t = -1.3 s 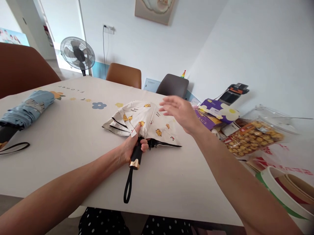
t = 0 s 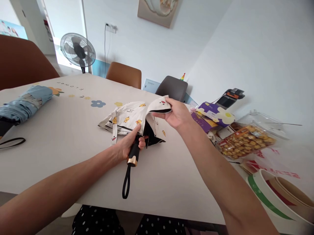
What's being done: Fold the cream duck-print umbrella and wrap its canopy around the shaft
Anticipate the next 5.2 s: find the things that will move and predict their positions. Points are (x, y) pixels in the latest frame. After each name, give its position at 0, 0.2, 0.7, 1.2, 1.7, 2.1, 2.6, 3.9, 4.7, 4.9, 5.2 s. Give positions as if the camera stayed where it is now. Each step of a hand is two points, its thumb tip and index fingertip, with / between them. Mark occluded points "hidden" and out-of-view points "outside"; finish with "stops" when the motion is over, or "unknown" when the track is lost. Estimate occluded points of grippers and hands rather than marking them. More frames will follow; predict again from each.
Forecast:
cream duck-print umbrella: (139, 122) (140, 122) (141, 123) (140, 126) (142, 125) (147, 125) (147, 126) (145, 127) (144, 129) (140, 127) (140, 128)
left hand: (141, 124)/(147, 135) (142, 125)/(146, 135) (143, 129)/(143, 136) (145, 133)/(146, 141) (146, 133)/(147, 140) (148, 134)/(150, 141) (151, 140)/(152, 143) (149, 134)/(146, 140) (150, 135)/(156, 140) (148, 133)/(155, 139) (149, 138)/(153, 142)
right hand: (164, 99)/(164, 99) (150, 99)/(149, 101) (161, 116)/(156, 113) (144, 111)/(143, 113) (160, 122)/(157, 117) (159, 141)/(155, 137) (155, 144)/(149, 138) (175, 129)/(171, 130) (164, 101)/(163, 111) (155, 105)/(156, 116) (147, 115)/(142, 118)

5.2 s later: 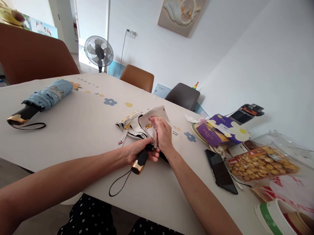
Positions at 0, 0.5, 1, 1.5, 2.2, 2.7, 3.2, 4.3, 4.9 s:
cream duck-print umbrella: (148, 131) (150, 131) (159, 130) (158, 134) (159, 130) (160, 131) (160, 130) (154, 127) (151, 128)
left hand: (155, 142)/(159, 147) (156, 145)/(154, 144) (161, 151)/(163, 151) (161, 152)/(165, 154) (162, 149)/(157, 146) (157, 146)/(152, 145) (156, 146)/(150, 144) (155, 144)/(148, 142) (158, 142)/(151, 142)
right hand: (157, 119)/(151, 121) (180, 126)/(175, 133) (179, 128)/(167, 128) (168, 130)/(167, 128) (159, 121)/(160, 118) unknown

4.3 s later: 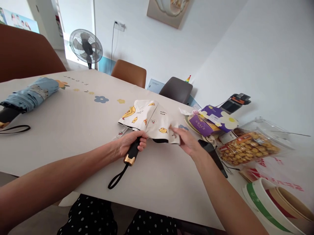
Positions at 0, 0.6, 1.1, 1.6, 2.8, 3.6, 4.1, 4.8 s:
cream duck-print umbrella: (146, 121) (142, 122) (145, 116) (158, 100) (141, 111) (146, 98) (159, 108) (147, 108)
left hand: (148, 137)/(141, 136) (150, 135)/(144, 136) (147, 125)/(145, 132) (139, 120)/(141, 127) (151, 127)/(155, 129) (154, 136)/(156, 131) (157, 145)/(159, 142) (159, 140)/(166, 140)
right hand: (171, 128)/(172, 130) (132, 101)/(134, 102) (157, 124)/(156, 126) unknown

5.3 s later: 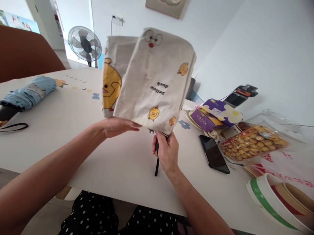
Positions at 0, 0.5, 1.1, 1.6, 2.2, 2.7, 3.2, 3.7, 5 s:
cream duck-print umbrella: (155, 91) (181, 92) (156, 83) (159, 86) (152, 83) (149, 99) (154, 100) (160, 101) (158, 100)
left hand: (141, 125)/(144, 117) (156, 100)/(151, 104) (172, 104)/(166, 103) (176, 106)/(170, 107) (173, 105)/(167, 107) (161, 108)/(159, 110) (161, 106)/(156, 99) (136, 96)/(132, 99) (130, 86)/(134, 87)
right hand: (157, 130)/(158, 135) (167, 127)/(170, 133) (156, 135)/(160, 133) (157, 140)/(163, 141) (160, 138)/(163, 138) (149, 141)/(152, 139) (152, 136)/(157, 135) (159, 132)/(165, 131) (172, 126)/(162, 134)

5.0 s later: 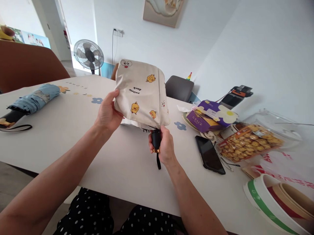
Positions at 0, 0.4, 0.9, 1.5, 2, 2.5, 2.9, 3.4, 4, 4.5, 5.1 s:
cream duck-print umbrella: (146, 101) (148, 102) (136, 109) (139, 112) (149, 118) (153, 121) (154, 121) (154, 120) (155, 121) (155, 120) (150, 120)
left hand: (119, 89)/(123, 90) (145, 116)/(146, 111) (136, 107)/(141, 110) (143, 121)/(139, 126) (134, 110)/(137, 110) (150, 132)/(149, 128) (148, 132)/(150, 132) (148, 127)/(147, 128) (150, 137)/(146, 132) (150, 136)/(151, 135) (150, 133)/(146, 133)
right hand: (161, 125)/(152, 132) (160, 124)/(155, 134) (145, 134)/(147, 138) (133, 137)/(132, 136) (147, 135)/(148, 141) (151, 131)/(151, 135) (162, 125)/(152, 135) (160, 125)/(151, 136) (159, 125)/(152, 136) (162, 126)/(153, 138) (154, 129)/(151, 139)

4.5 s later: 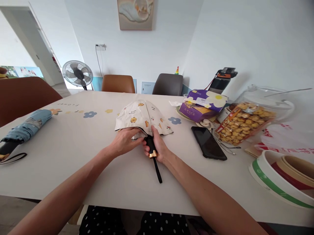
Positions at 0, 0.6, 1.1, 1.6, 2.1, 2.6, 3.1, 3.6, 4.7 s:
cream duck-print umbrella: (143, 121) (138, 122) (144, 118) (143, 118) (143, 117) (146, 111) (148, 123) (146, 123) (152, 121)
left hand: (141, 138)/(143, 136) (142, 134)/(139, 136) (137, 128)/(139, 126) (144, 133)/(143, 135) (145, 132)/(145, 127) unknown
right hand: (152, 125)/(145, 139) (142, 130)/(143, 140) (145, 130)/(149, 136) (145, 129)/(145, 136) (149, 125)/(146, 135) (144, 131)/(147, 139) (144, 132)/(147, 138) (143, 133)/(146, 139) (142, 138)/(147, 142)

